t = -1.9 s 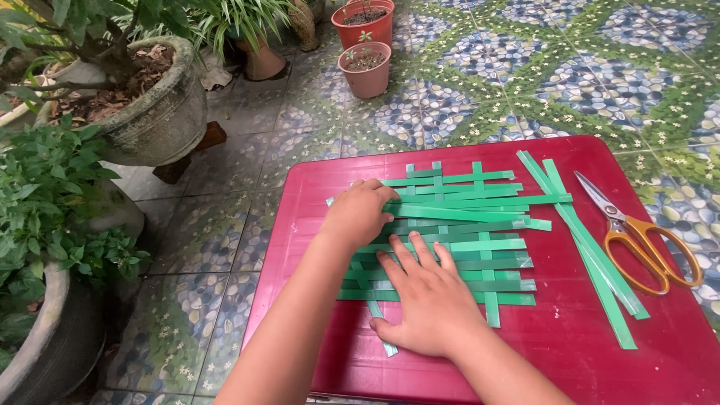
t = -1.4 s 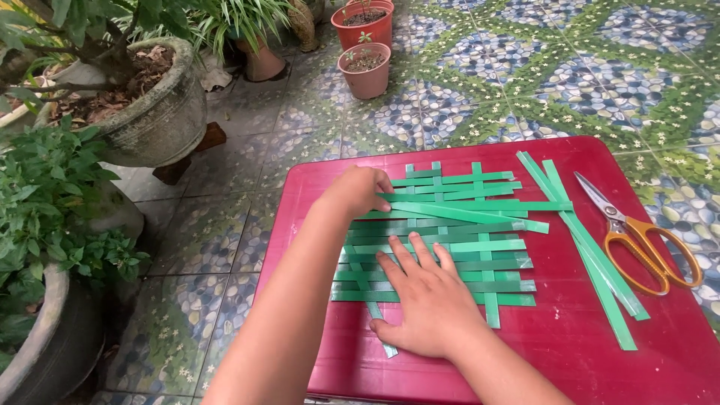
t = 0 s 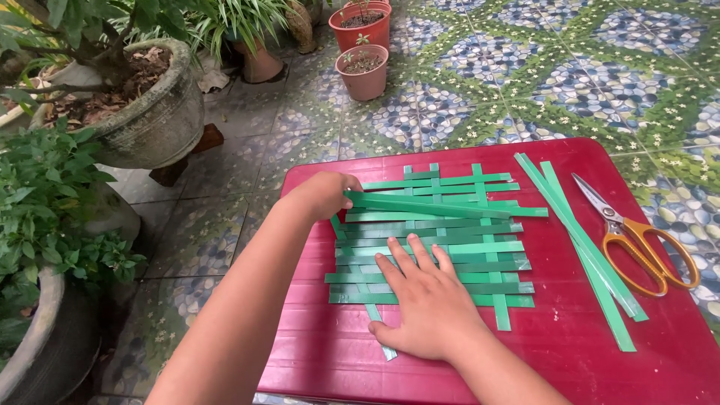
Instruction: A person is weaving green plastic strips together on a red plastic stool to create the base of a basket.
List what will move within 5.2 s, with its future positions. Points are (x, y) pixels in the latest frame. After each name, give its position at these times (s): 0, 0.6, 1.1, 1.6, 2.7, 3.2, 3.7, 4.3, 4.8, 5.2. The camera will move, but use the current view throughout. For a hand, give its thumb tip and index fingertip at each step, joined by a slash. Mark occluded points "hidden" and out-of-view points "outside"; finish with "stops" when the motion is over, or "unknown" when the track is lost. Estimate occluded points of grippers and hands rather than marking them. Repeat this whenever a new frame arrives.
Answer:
pair of green plastic strips: (428, 207) (391, 212) (266, 250) (282, 280) stops
pair of green plastic strips: (472, 211) (472, 211) (472, 211) (472, 211) (492, 192) (332, 110) (295, 281) (295, 339) stops
left hand: (347, 203)/(358, 192) (308, 218)/(317, 201) (258, 311)/(257, 328) (314, 287)/(304, 273) (489, 192)/(490, 196) (312, 159)/(320, 144) (291, 253)/(289, 241) (333, 235)/(332, 219) (460, 219)/(460, 200) (479, 220)/(482, 199)
right hand: (370, 325)/(377, 256) (370, 325)/(377, 255) (371, 326)/(377, 256) (370, 326)/(378, 256) (377, 317)/(377, 261) (371, 326)/(379, 256) (372, 324)/(379, 255) (372, 324)/(378, 255) (386, 315)/(381, 275) (377, 308)/(380, 255)

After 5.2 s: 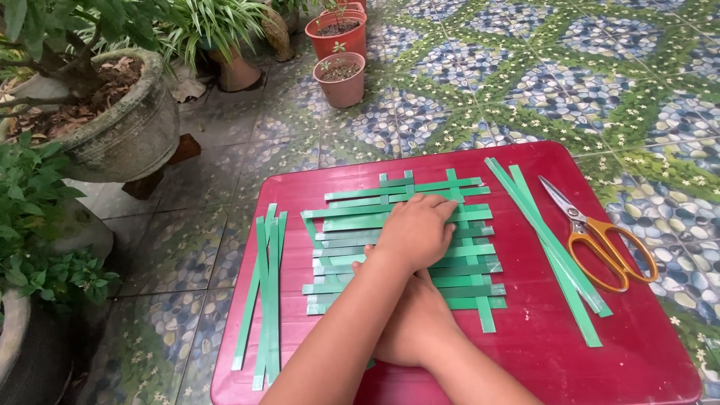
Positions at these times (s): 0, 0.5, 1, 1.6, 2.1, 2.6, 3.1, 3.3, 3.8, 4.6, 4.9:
left hand: (450, 226)/(454, 205) (460, 233)/(460, 206) (295, 258)/(294, 236) (301, 248)/(304, 225) (324, 226)/(309, 202) (329, 229)/(317, 204) (320, 216)/(318, 197) (322, 216)/(317, 203) (340, 228)/(313, 205) (324, 220)/(322, 218) (324, 228)/(315, 223)
right hand: (352, 320)/(354, 265) (347, 319)/(340, 273) (351, 337)/(354, 264) (349, 336)/(348, 265) (349, 335)/(350, 265) stops

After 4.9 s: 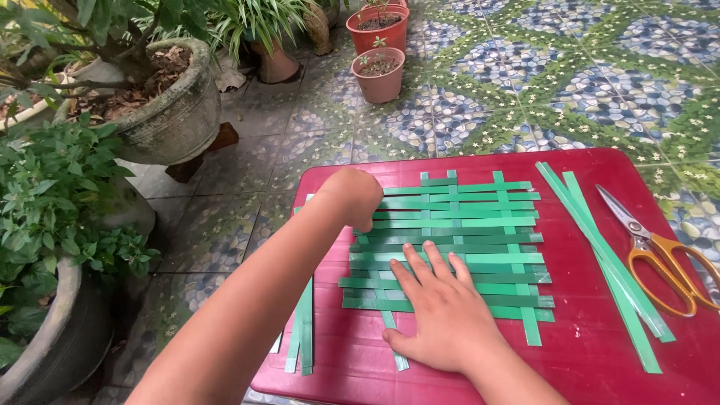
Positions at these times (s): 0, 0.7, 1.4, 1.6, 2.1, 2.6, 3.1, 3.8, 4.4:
left hand: (363, 221)/(355, 215) (358, 191)/(347, 201) (370, 207)/(348, 206) (371, 207)/(351, 206) (371, 209)/(349, 208) (360, 200)/(354, 209) (374, 196)/(356, 196) (395, 201)/(366, 187) (384, 200)/(363, 196)
right hand: (384, 333)/(393, 262) (385, 331)/(393, 261) (385, 330)/(393, 259) (385, 332)/(393, 260) (383, 330)/(393, 261) (382, 330)/(393, 261) (382, 329)/(393, 259) (382, 331)/(393, 261) (381, 325)/(375, 280)

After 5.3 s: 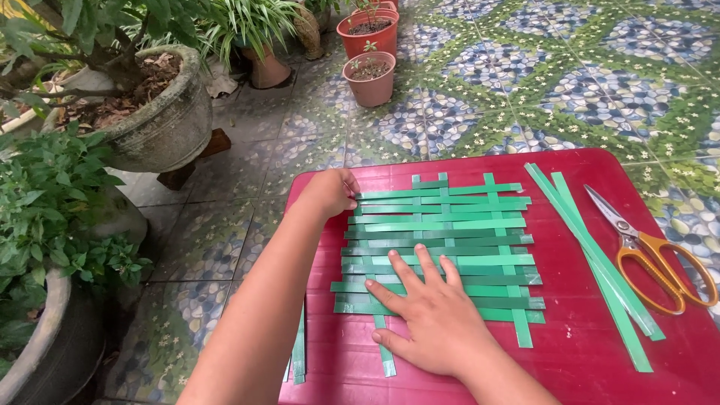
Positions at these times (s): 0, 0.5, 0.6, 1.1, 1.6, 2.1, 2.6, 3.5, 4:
left hand: (355, 206)/(357, 196) (355, 203)/(362, 202) (354, 198)/(357, 195) (360, 206)/(357, 200) (361, 209)/(355, 206) (361, 206)/(360, 201) (365, 208)/(362, 201) (368, 229)/(359, 211) (384, 351)/(376, 326)
right hand: (372, 332)/(365, 283) (371, 333)/(365, 283) (371, 332)/(365, 283) (371, 334)/(367, 284) (372, 334)/(367, 285) (371, 334)/(368, 284) (370, 335)/(367, 283) (372, 334)/(369, 282) (382, 313)/(379, 265)

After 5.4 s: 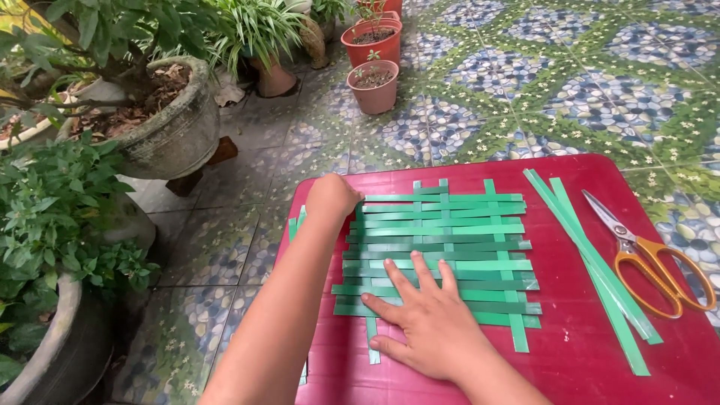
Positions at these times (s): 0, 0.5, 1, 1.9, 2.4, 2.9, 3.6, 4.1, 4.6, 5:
left hand: (360, 196)/(347, 204) (367, 192)/(341, 195) (355, 199)/(352, 205) (366, 204)/(354, 198) (362, 189)/(355, 194) (365, 190)/(352, 200) (370, 191)/(354, 206) (391, 200)/(365, 209) (370, 186)/(366, 185) (371, 294)/(356, 266)
right hand: (368, 341)/(362, 299) (369, 340)/(363, 298) (369, 340)/(362, 298) (370, 341)/(363, 301) (370, 341)/(363, 298) (369, 340)/(362, 298) (369, 341)/(362, 299) (370, 341)/(361, 298) (370, 341)/(370, 287) (415, 293)/(406, 260)

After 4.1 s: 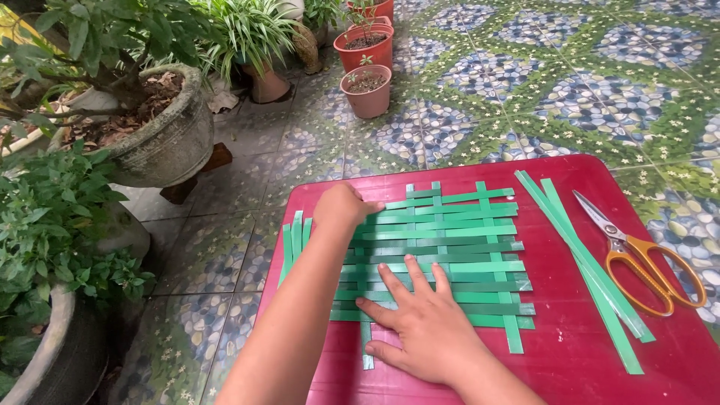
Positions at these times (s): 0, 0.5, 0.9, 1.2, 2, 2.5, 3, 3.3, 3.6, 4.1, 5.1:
woven green strip mat: (432, 256) (432, 256) (432, 256) (432, 256) (432, 256) (432, 256) (432, 256) (432, 256) (426, 261) (414, 308) (416, 308)
single green plastic strip: (362, 278) (361, 277) (360, 277) (360, 277) (362, 281) (369, 270) (373, 265) (374, 264) (371, 269) (351, 316) (348, 243)
left hand: (385, 204)/(359, 214) (363, 191)/(359, 190) (366, 298)/(350, 271) (374, 374)/(347, 277) (374, 354)/(356, 341) (379, 343)/(362, 333) (370, 339)/(369, 349) (372, 338)/(367, 332) (373, 349)/(368, 334) (359, 377)/(358, 354) (377, 288)/(361, 252)
right hand: (365, 346)/(356, 303) (366, 346)/(365, 291) (409, 297)/(400, 263) (476, 266)/(474, 238) (388, 304)/(393, 260) (390, 306)/(395, 261) (390, 307)/(395, 261) (388, 305)/(394, 260) (387, 309)/(391, 264) (372, 368)/(375, 312) (543, 261)/(525, 225)

